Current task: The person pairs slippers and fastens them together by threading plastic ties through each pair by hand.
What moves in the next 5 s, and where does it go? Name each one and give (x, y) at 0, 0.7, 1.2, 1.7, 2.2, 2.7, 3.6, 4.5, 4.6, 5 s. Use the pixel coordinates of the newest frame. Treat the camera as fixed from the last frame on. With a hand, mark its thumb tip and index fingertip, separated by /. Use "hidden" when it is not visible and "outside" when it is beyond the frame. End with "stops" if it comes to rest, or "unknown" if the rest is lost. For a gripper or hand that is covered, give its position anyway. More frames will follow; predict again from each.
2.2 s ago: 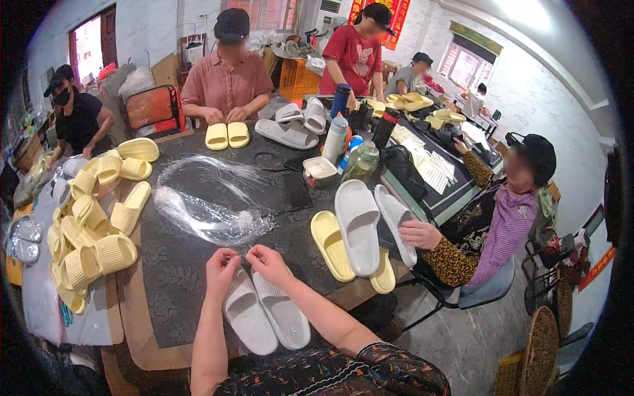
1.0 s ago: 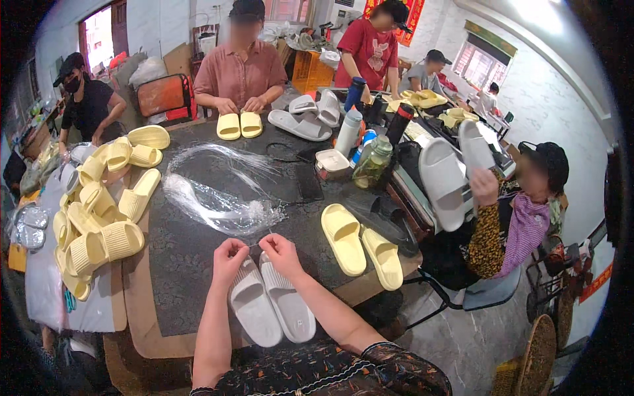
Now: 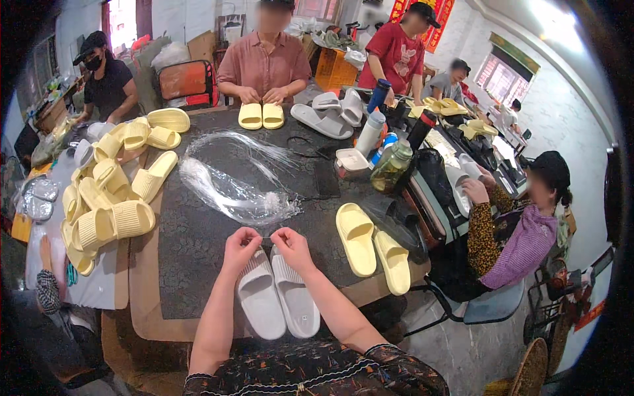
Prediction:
left hand: (261, 240)/(258, 238) (266, 241)/(264, 239) (262, 241)/(260, 239) (255, 243)/(253, 242) (261, 242)/(260, 240) (263, 242)/(261, 239) (261, 241)/(260, 239) (262, 238)/(260, 234) (259, 238)/(258, 234) (218, 228)/(216, 222)
right hand: (273, 236)/(274, 237) (276, 236)/(275, 236) (273, 238)/(274, 239) (268, 240)/(269, 241) (273, 237)/(274, 238) (274, 237)/(274, 238) (275, 237)/(276, 238) (298, 296)/(290, 301) (287, 305)/(284, 303) (272, 292)/(291, 292)

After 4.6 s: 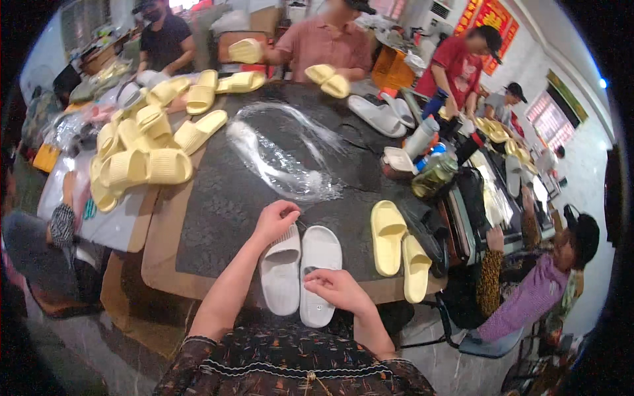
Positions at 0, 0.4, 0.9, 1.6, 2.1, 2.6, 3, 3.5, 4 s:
pair of grey slippers: (300, 272) (300, 264) (305, 261) (353, 265) (372, 265) (392, 246) (417, 229) (422, 231) (422, 231)
yellow ribbed slipper: (126, 167) (126, 167) (140, 171) (247, 242) (250, 242) (246, 245) (248, 248) (257, 248) (261, 256)
yellow ribbed slipper: (166, 166) (166, 166) (181, 165) (290, 248) (293, 253) (286, 269) (299, 278) (314, 260) (317, 253)
left hand: (298, 214)/(297, 209) (260, 193)/(259, 187) (156, 164)/(149, 165) (243, 253)/(242, 246) (248, 255)/(233, 221) (243, 258)/(235, 224) (252, 262)/(241, 230) (268, 257)/(248, 228) (266, 263)/(248, 232)
right hand: (310, 286)/(307, 283) (296, 269)/(314, 275) (294, 266)/(310, 273) (349, 273)/(361, 278) (372, 271)/(381, 278) (394, 249)/(403, 255) (418, 230)/(426, 234) (348, 257)/(361, 245) (331, 259)/(340, 245)

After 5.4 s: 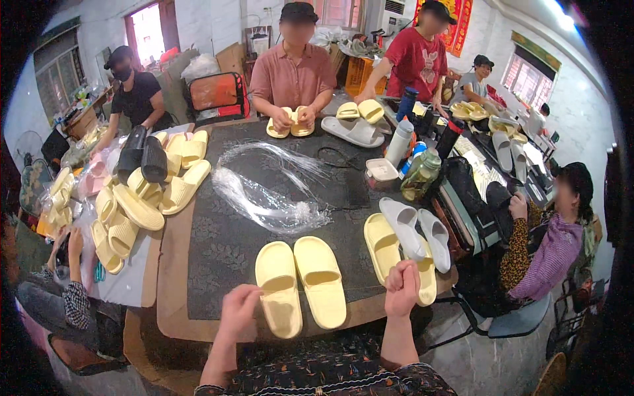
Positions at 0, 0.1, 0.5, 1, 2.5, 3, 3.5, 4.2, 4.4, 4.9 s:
yellow ribbed slipper: (320, 281) (320, 281) (320, 281) (320, 281) (320, 281) (318, 274) (318, 290) (316, 294) (317, 294) (315, 275)
clear plastic tie: hidden (261, 294) (297, 311) (305, 310) (304, 268) (300, 261) (305, 278) (306, 281) (305, 281) (302, 265)
left hand: (260, 296)/(263, 296) (256, 297)/(258, 295) (290, 313)/(290, 311) (257, 278)/(255, 274) (291, 242)/(294, 236) (292, 242)/(292, 240) (310, 258)/(307, 259) (308, 266)/(314, 263) (308, 267)/(313, 264) (296, 247)/(297, 243)
right hand: (410, 265)/(400, 271) (401, 267)/(394, 269) (300, 316)/(297, 310) (306, 315)/(310, 314) (327, 289)/(321, 290) (313, 271)/(314, 271) (306, 288)/(309, 290) (305, 292)/(305, 292) (306, 291)/(304, 292) (318, 287)/(319, 283)

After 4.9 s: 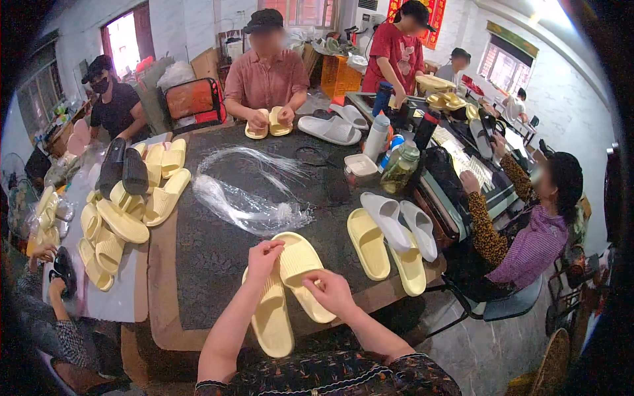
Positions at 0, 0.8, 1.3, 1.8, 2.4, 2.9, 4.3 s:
yellow ribbed slipper: (303, 274) (306, 306) stops
clear plastic tie: (289, 265) (271, 244) (274, 244) (275, 246) (280, 238) (282, 242) (281, 247)
left hand: (282, 248)/(283, 243) (267, 242)/(267, 238) (264, 243)/(273, 240) (268, 244)/(269, 237) (273, 238)/(276, 234) (276, 242)/(279, 238) (278, 247)/(281, 246)
right hand: (307, 286)/(308, 282) (273, 252)/(277, 245) (280, 248)/(280, 247) (281, 247)/(282, 247) (286, 246)/(287, 246) (286, 248)/(287, 249) (282, 248)/(283, 250)

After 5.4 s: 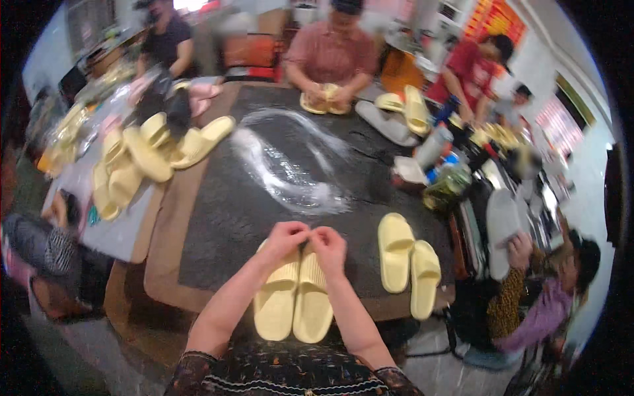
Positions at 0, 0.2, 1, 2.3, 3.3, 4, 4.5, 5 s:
yellow ribbed slipper: (276, 295) (276, 295) (276, 295) (363, 272) (417, 240) stops
yellow ribbed slipper: (314, 295) (314, 295) (314, 295) (406, 259) (443, 252) stops
black ribbed slipper: (68, 217) (68, 217) (68, 217) (68, 217) (257, 305) (283, 305) (281, 296) (283, 290)
black ribbed slipper: (68, 201) (68, 201) (68, 201) (68, 201) (296, 291) (316, 290) (311, 281) (311, 281)
left hand: (308, 233)/(310, 234) (303, 230)/(304, 231) (275, 210)/(277, 206) (215, 250)/(210, 253) (261, 294)/(247, 269) (272, 267)/(288, 256) (277, 269)/(286, 255) (279, 271)/(287, 251)
right hand: (312, 234)/(312, 232) (306, 232)/(306, 233) (314, 298)/(316, 293) (395, 276)/(402, 279) (291, 284)/(302, 255) (316, 270)/(301, 255) (351, 203)/(351, 199) (344, 213)/(347, 208)

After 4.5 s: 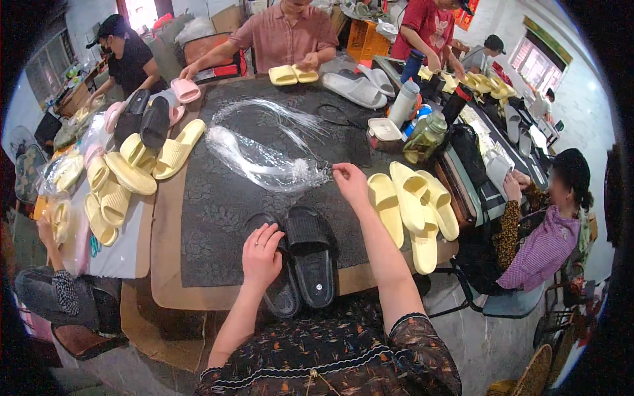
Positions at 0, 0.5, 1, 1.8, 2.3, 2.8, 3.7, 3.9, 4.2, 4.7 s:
clear plastic tie: hidden (327, 179) (327, 179) (370, 216) (378, 244) (309, 251) (279, 260) (282, 258) (276, 251) (284, 253)
left hand: (275, 249)/(280, 233) (276, 250)/(279, 229) (288, 202)/(281, 187) (291, 204)/(283, 186) (284, 202)/(279, 183) (302, 258)/(302, 255) (263, 232)/(251, 223) (278, 226)/(270, 223) (279, 220)/(270, 225) (271, 223)/(261, 225)
right hand: (337, 171)/(336, 167) (333, 183)/(335, 178) (340, 181)/(343, 182) (451, 223)/(445, 228) (425, 246)/(423, 235) (317, 261)/(315, 253) (284, 264)/(287, 267) (283, 258)/(287, 260) (279, 257)/(285, 257) (292, 263)/(292, 261)

